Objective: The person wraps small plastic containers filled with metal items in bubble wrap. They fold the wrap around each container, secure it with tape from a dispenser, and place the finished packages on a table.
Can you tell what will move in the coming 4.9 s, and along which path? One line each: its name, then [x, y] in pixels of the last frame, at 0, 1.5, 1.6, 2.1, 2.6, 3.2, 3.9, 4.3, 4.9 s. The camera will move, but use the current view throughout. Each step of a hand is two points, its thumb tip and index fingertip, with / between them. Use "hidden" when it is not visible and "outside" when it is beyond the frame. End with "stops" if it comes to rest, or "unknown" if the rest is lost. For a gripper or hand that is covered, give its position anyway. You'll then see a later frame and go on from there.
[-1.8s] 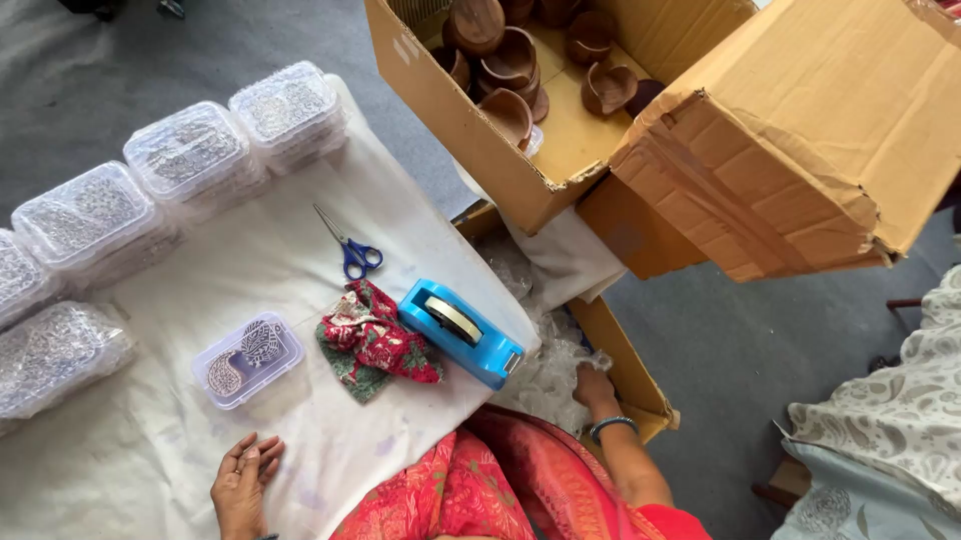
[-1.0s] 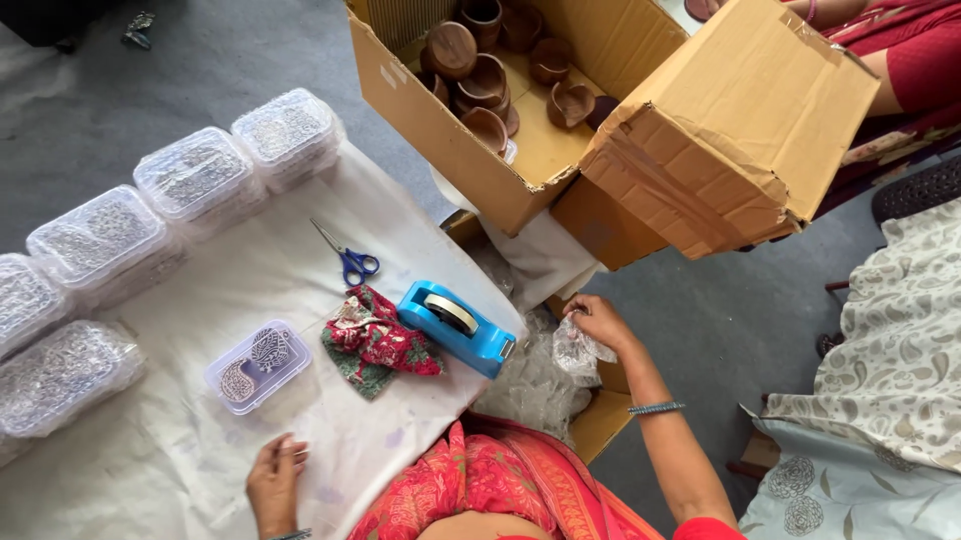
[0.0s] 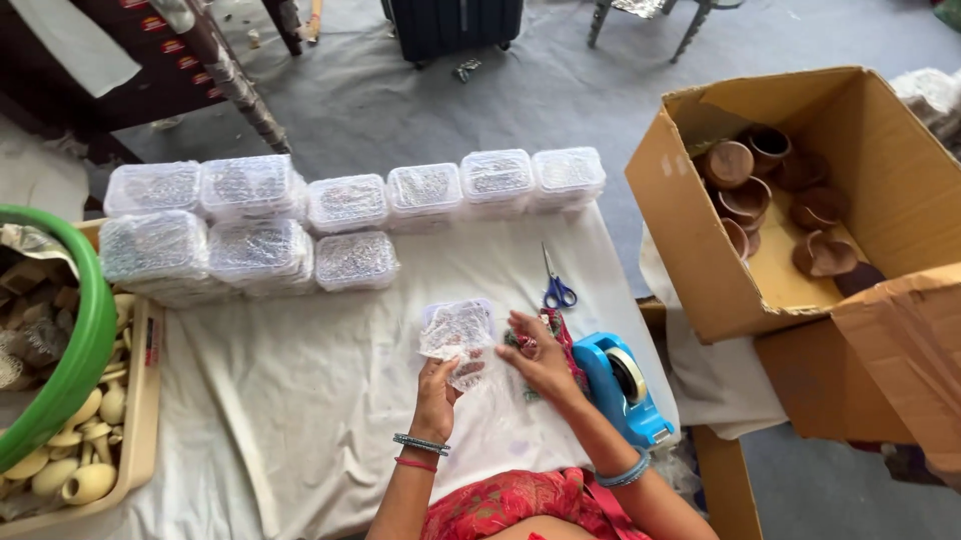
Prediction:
sheet of bubble wrap: [453, 345] [471, 371] [479, 363] [479, 355] [480, 342] [514, 340] [497, 373] [494, 380] [496, 368]
left hand: [455, 359]/[461, 340] [445, 358]/[446, 345] [463, 366]/[441, 330] [444, 343]/[445, 340] [437, 335]/[444, 338] [498, 363]/[464, 342] [470, 364]/[456, 347] [475, 364]/[451, 351] [454, 371]/[446, 348]
right hand: [500, 346]/[513, 313] [520, 303]/[518, 309] [516, 305]/[513, 311] [510, 297]/[508, 302] [488, 358]/[492, 351] [512, 351]/[512, 339] [513, 364]/[509, 363] [511, 373]/[505, 367] [520, 341]/[519, 333]

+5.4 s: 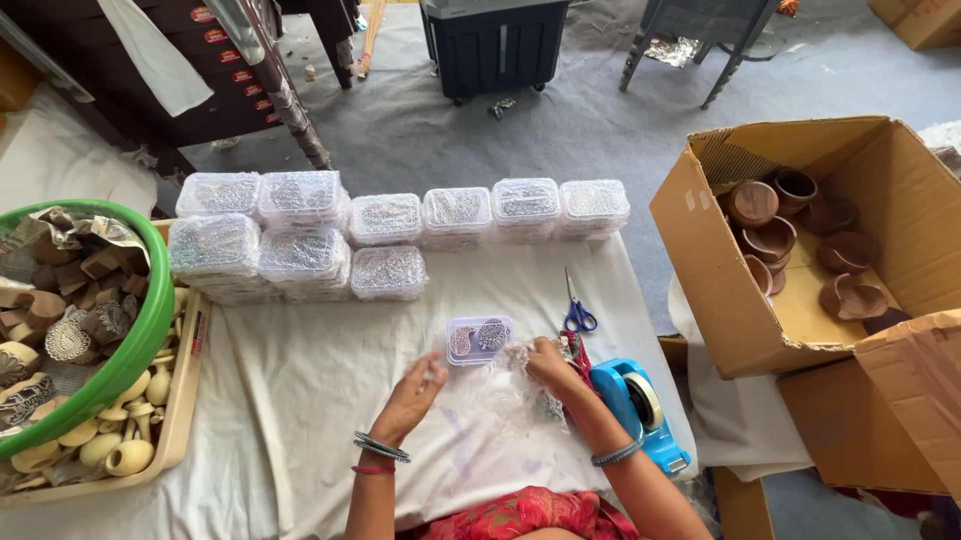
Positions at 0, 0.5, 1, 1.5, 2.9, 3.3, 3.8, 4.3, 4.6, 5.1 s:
sheet of bubble wrap: [500, 387] [476, 378] [478, 367] [470, 360] [462, 323] [474, 309] [461, 345] [482, 337] [480, 326] [484, 326]
left hand: [448, 379]/[448, 363] [453, 364]/[461, 345] [440, 360]/[443, 364] [421, 343]/[427, 366] [440, 361]/[442, 364] [455, 342]/[448, 328] [444, 347]/[461, 342] [457, 342]/[462, 340] [453, 320]/[452, 304] [459, 335]/[457, 305]
right hand: [519, 353]/[520, 350] [494, 384]/[491, 374] [512, 336]/[508, 337] [508, 335]/[503, 338] [499, 327]/[499, 329] [507, 336]/[508, 340] [507, 342]/[512, 339] [499, 321]/[500, 313] [495, 323]/[505, 302] [506, 323]/[526, 304]

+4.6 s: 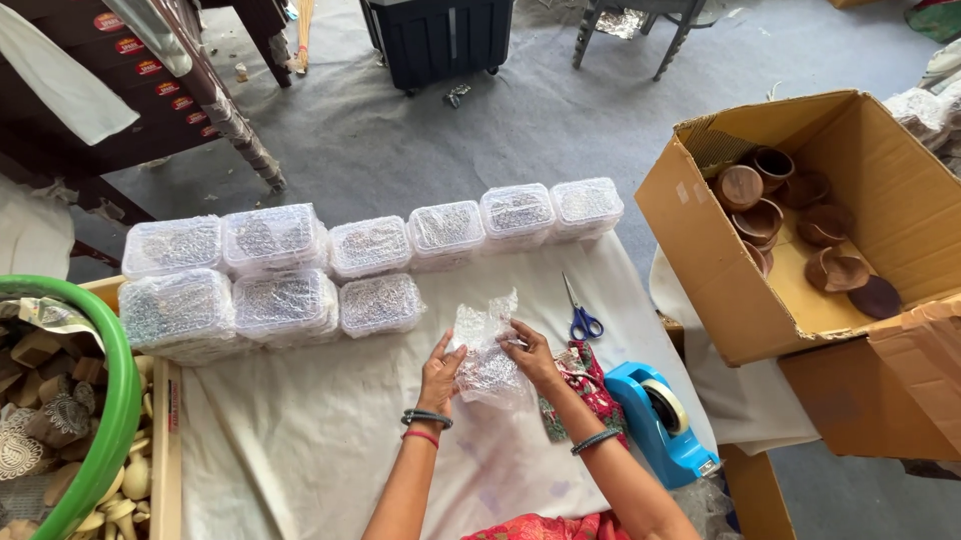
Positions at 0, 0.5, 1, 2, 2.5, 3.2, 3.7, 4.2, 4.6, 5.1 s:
sheet of bubble wrap: [488, 351] [492, 350] [483, 356] [489, 365] [498, 379] [499, 392] [496, 351] [497, 347] [495, 348] [489, 357]
left hand: [462, 352]/[456, 333] [468, 364]/[460, 332] [458, 367]/[450, 337] [470, 411]/[453, 335] [474, 383]/[451, 342] [480, 407]/[455, 392] [456, 364]/[455, 352] [487, 392]/[482, 372] [507, 409]/[506, 377] [512, 417]/[511, 377]
right hand: [502, 345]/[508, 320] [515, 345]/[532, 322] [475, 370]/[485, 332] [509, 406]/[503, 332] [512, 380]/[520, 333] [527, 399]/[541, 380] [534, 360]/[527, 344] [504, 384]/[501, 361] [513, 333]/[513, 307] [483, 329]/[485, 326]

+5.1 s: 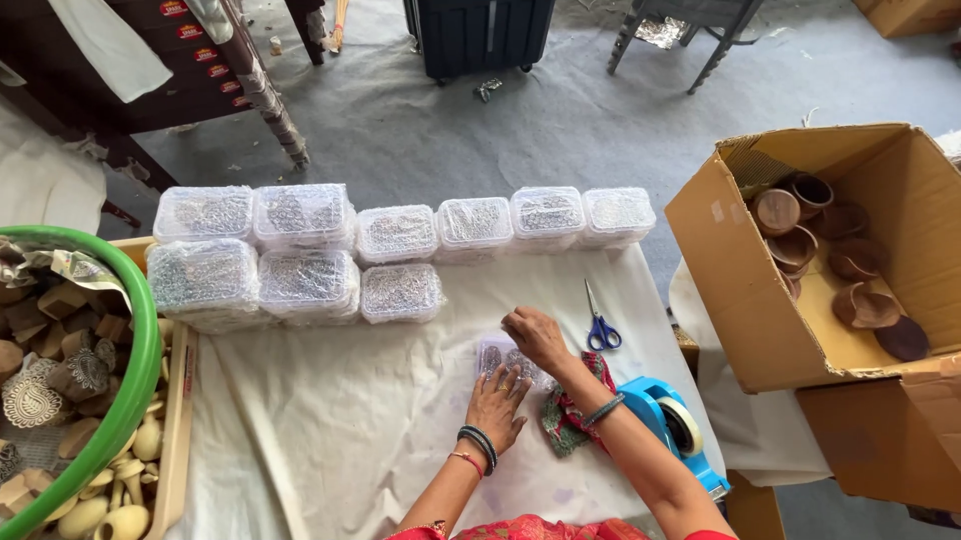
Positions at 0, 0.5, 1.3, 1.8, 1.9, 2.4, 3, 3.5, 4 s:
left hand: [524, 417]/[527, 377] [515, 422]/[520, 380] [488, 401]/[519, 367] [489, 403]/[520, 367] stops
right hand: [504, 326]/[506, 324] [507, 364]/[503, 353] [565, 352]/[567, 329] [538, 368]/[540, 360] [535, 367]/[537, 350] [541, 350]/[543, 346] [525, 350]/[511, 323] [513, 323]/[502, 305] [502, 343]/[506, 340]

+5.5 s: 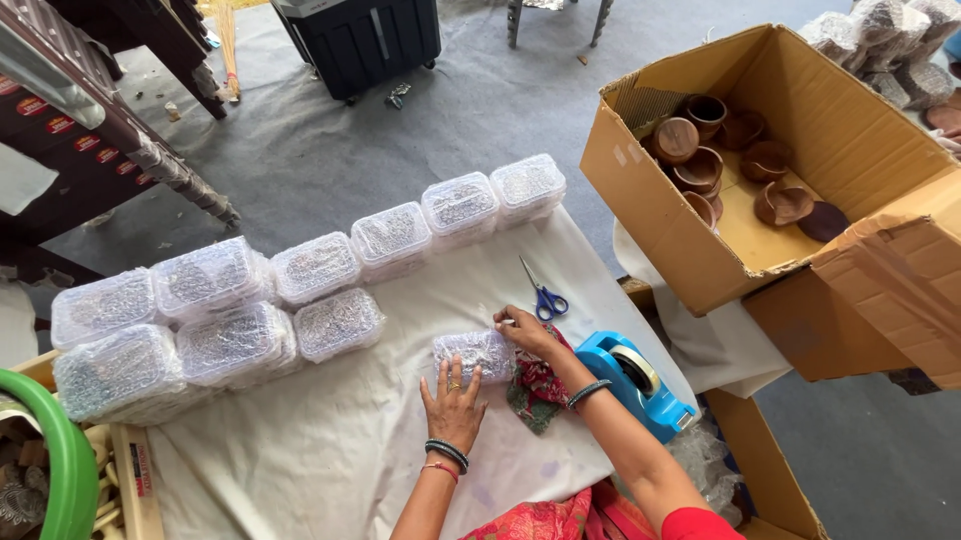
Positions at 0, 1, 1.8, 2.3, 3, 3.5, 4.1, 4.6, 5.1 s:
left hand: [485, 405]/[479, 366] [475, 376]/[480, 346] [477, 377]/[472, 347] [477, 377]/[471, 348] [474, 378]/[467, 349] [465, 377]/[466, 350] [424, 399]/[409, 380] [435, 380]/[421, 360] [471, 344]/[473, 338]
right hand: [495, 327]/[494, 322] [525, 373]/[532, 350] [504, 339]/[506, 335] [501, 339]/[497, 334] [512, 339]/[516, 328] [485, 364]/[493, 340] [467, 403]/[461, 360] [481, 378]/[478, 349] [498, 367]/[499, 339]

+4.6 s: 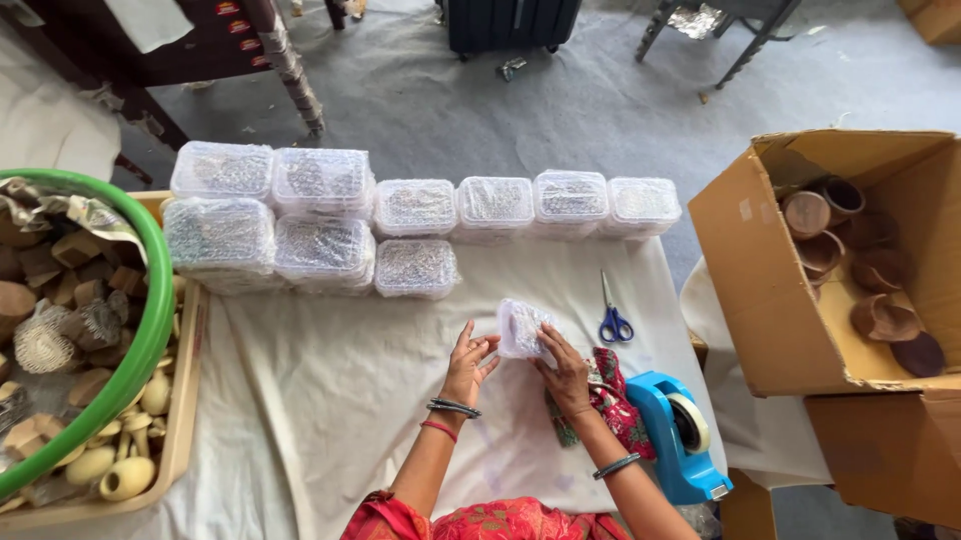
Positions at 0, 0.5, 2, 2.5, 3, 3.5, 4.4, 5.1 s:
small clear plastic container with two patterned pieces: [524, 330] [542, 324] [524, 331] [523, 323] stops
sheet of bubble wrap: [521, 330] [536, 331] [508, 355] [487, 373] [461, 389] [487, 417] [701, 520] [691, 496]
left hand: [484, 343]/[473, 320] [530, 323]/[531, 320] [503, 388]/[503, 383] [469, 408]/[468, 403] [428, 403]/[420, 410] [463, 418]/[466, 397] [487, 403]/[488, 401] [466, 404]/[468, 402]
right hand: [530, 359]/[539, 331] [548, 355]/[559, 330] [536, 331]/[539, 329] [518, 349]/[527, 308] [547, 329]/[553, 319] [523, 421]/[520, 399] [662, 530]/[670, 525] [629, 538]/[650, 529]

